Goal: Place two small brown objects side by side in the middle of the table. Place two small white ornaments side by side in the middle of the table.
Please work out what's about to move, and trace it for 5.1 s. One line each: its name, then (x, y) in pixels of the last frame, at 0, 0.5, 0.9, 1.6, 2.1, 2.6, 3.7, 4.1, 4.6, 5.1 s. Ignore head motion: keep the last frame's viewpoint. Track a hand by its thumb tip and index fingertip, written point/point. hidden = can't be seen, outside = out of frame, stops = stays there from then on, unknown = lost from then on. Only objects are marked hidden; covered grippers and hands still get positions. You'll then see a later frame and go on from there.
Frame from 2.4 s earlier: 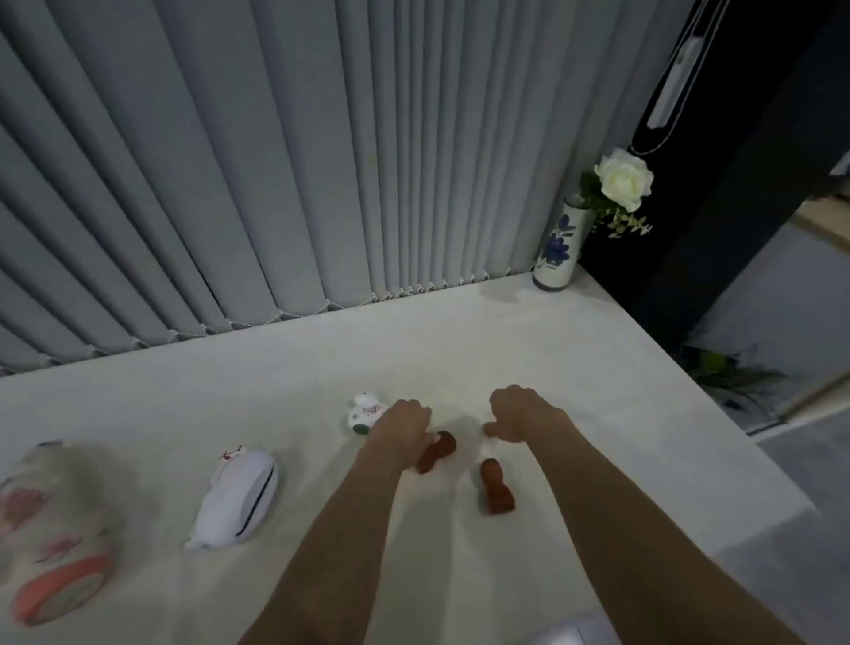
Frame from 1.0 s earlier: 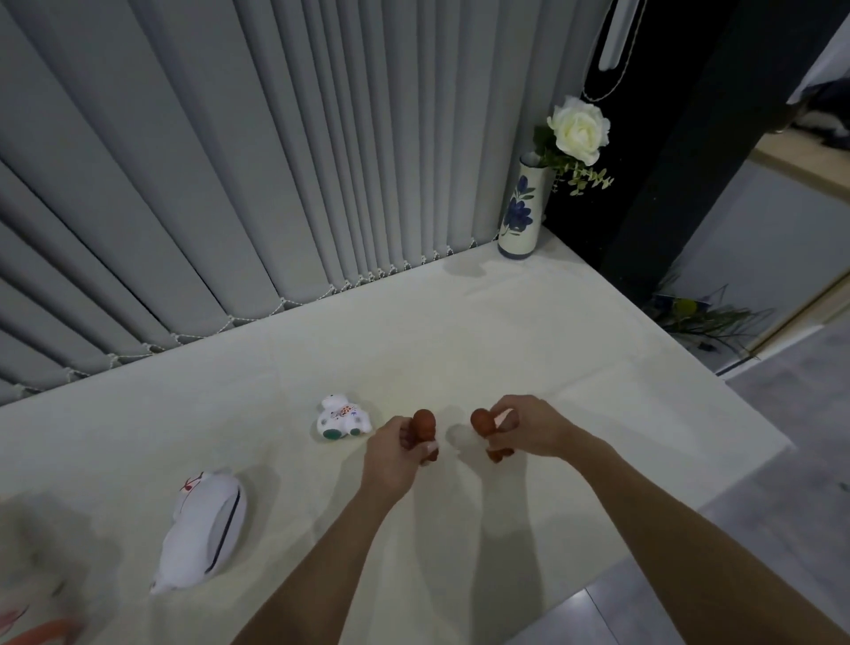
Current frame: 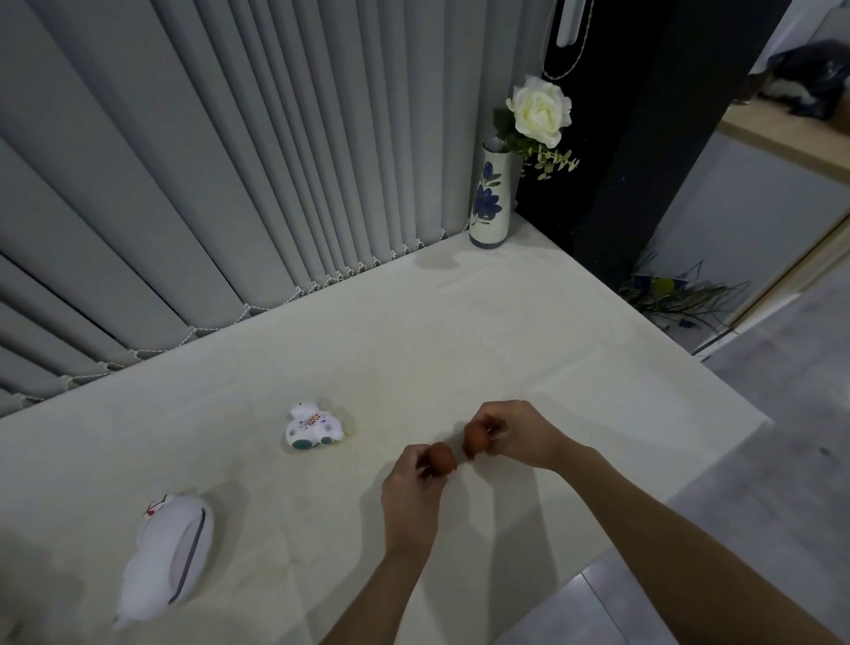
white ornament with red lines and purple ribbon: (166, 556) (166, 556) (166, 556) (166, 556) (166, 556) (170, 552) (227, 527) (288, 527) (316, 526) (317, 531)
tiny white cat ornament with green spots: (312, 427) (312, 427) (312, 427) (312, 427) (312, 427) (305, 432) (350, 450) (368, 489) (375, 496) (372, 503)
left hand: (438, 476)/(441, 464) (436, 482)/(445, 467) (438, 484)/(446, 460) (389, 492)/(342, 442) (155, 522)/(97, 519) (182, 535)/(116, 596) (236, 581)/(183, 546) (273, 590)/(251, 526) (284, 586)/(281, 520) (285, 594)/(286, 515)
right hand: (493, 449)/(478, 438) (490, 452)/(475, 436) (493, 452)/(470, 433) (426, 387)/(427, 382) (317, 409)/(326, 395) (300, 424)/(327, 428) (363, 458)/(359, 434) (387, 488)/(377, 470) (391, 497)/(381, 473) (392, 507)/(382, 491)

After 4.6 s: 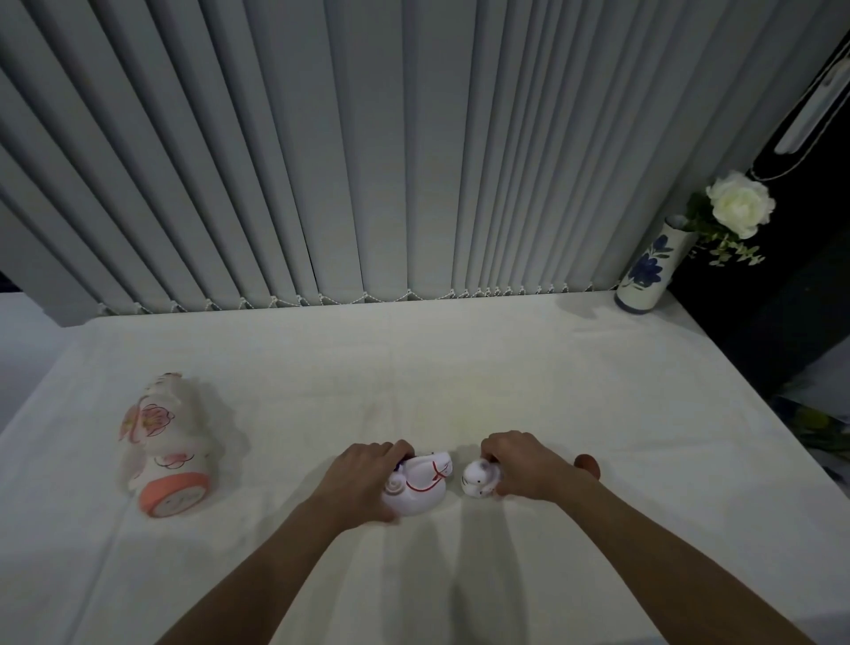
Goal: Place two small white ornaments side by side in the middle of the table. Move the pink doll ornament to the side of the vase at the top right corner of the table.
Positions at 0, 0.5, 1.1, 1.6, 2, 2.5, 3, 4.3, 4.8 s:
pink ceramic doll ornament: (167, 446) (167, 446) (167, 446) (167, 446) (167, 446) (159, 446) (161, 442) (270, 449) (264, 460)
left hand: (395, 512)/(405, 461) (392, 519)/(409, 460) (391, 524)/(413, 441) (348, 478)/(325, 404) (191, 448)/(147, 416) (126, 422)/(144, 452) (154, 428)/(167, 448) (279, 513)/(247, 442) (282, 520)/(248, 456)
right hand: (495, 485)/(490, 462) (495, 493)/(493, 475) (496, 507)/(475, 468) (426, 437)/(427, 400) (295, 437)/(304, 402) (162, 427)/(191, 429) (154, 443)/(176, 445) (284, 499)/(291, 438) (281, 511)/(282, 436)

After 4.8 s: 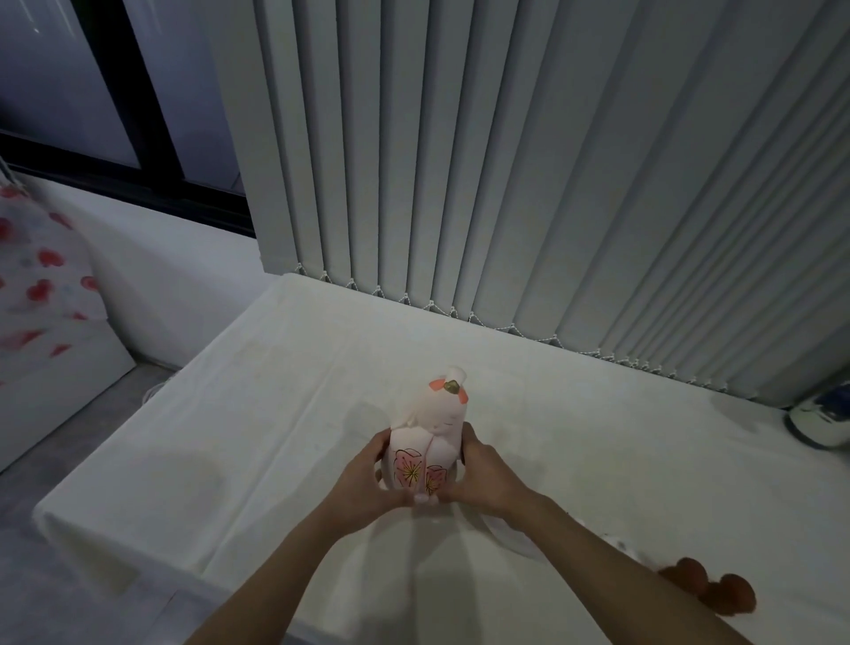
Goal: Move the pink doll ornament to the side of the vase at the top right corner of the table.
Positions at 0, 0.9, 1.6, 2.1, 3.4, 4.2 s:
pink ceramic doll ornament: (428, 442) (612, 375) (797, 374) (805, 383) (792, 380) (792, 380)
left hand: (428, 501)/(408, 433) (601, 434)/(596, 371) (786, 413)/(776, 367) (795, 419)/(791, 378) (754, 406)/(710, 347) (538, 535)/(546, 466)
right hand: (429, 493)/(440, 426) (611, 428)/(626, 381) (780, 413)/(797, 370) (788, 421)/(812, 383) (748, 419)/(808, 386) (616, 512)/(591, 479)

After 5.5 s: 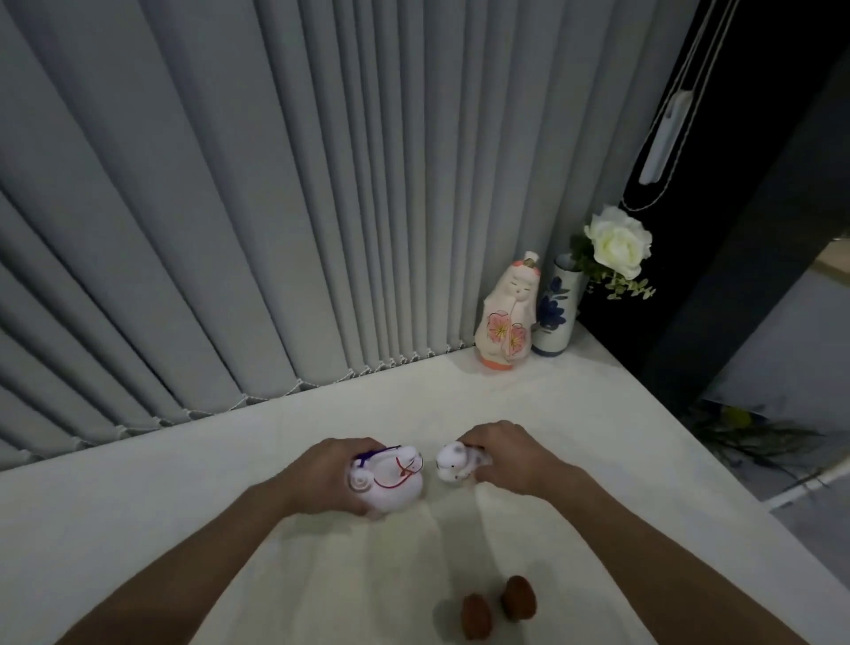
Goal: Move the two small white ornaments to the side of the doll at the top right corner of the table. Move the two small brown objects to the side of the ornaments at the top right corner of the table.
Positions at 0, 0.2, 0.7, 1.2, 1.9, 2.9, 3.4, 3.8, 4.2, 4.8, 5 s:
small brown wooden figurine: (475, 617) (475, 617) (475, 617) (475, 617) (475, 617) (475, 617) (471, 614) (505, 564) (586, 389) (576, 364) (569, 369)
small brown wooden figurine: (518, 598) (518, 598) (518, 598) (518, 598) (518, 598) (518, 598) (520, 595) (557, 541) (622, 395) (609, 366) (603, 369)
white ornament with red lines and purple ribbon: (388, 477) (433, 415) (460, 375) (461, 372) (454, 371) stops
tiny white cat ornament with green spots: (460, 463) (498, 414) (510, 390) stops
left hand: (371, 515)/(390, 463) (417, 442)/(436, 404) (447, 396)/(462, 363) (449, 390)/(465, 360) (441, 392)/(456, 333) (458, 637)/(456, 561) (482, 641)/(476, 613) (509, 588)/(515, 559) (591, 405)/(592, 402) (580, 376)/(578, 367) (568, 380)/(569, 371)
right hand: (472, 473)/(461, 450) (504, 423)/(495, 404) (517, 396)/(511, 383) (515, 394)/(506, 377) (523, 412)/(527, 363) (553, 630)/(527, 562) (529, 623)/(519, 588) (556, 560)/(556, 542) (611, 414)/(612, 402) (594, 380)/(600, 376) (599, 387)/(602, 385)

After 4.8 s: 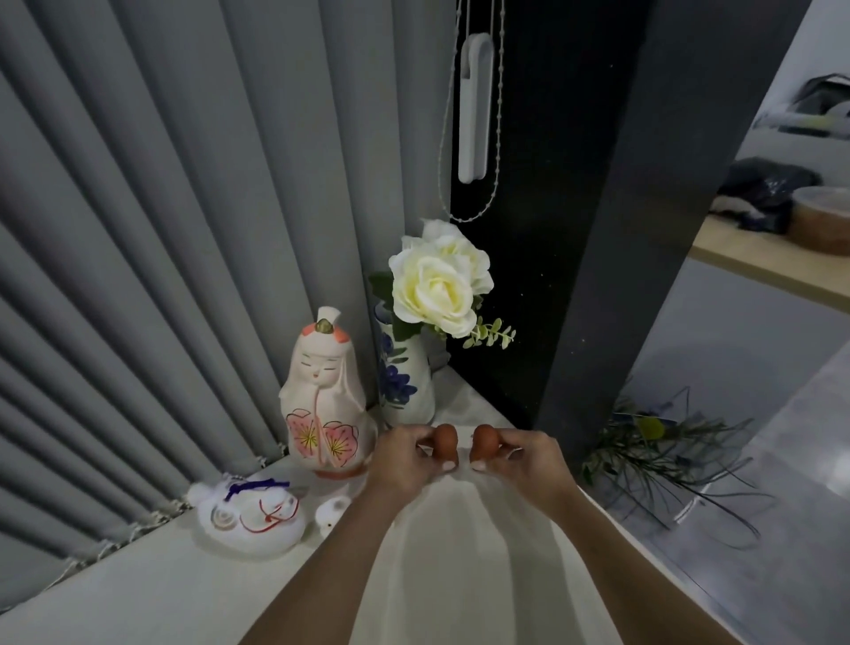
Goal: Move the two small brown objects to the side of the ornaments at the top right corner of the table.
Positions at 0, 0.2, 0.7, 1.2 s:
left hand: (452, 464)/(448, 449) (439, 472)/(439, 455) (443, 472)/(443, 455) (432, 472)/(432, 436)
right hand: (472, 467)/(476, 461) (481, 472)/(481, 474) (471, 471)/(471, 469) (476, 470)/(479, 434)

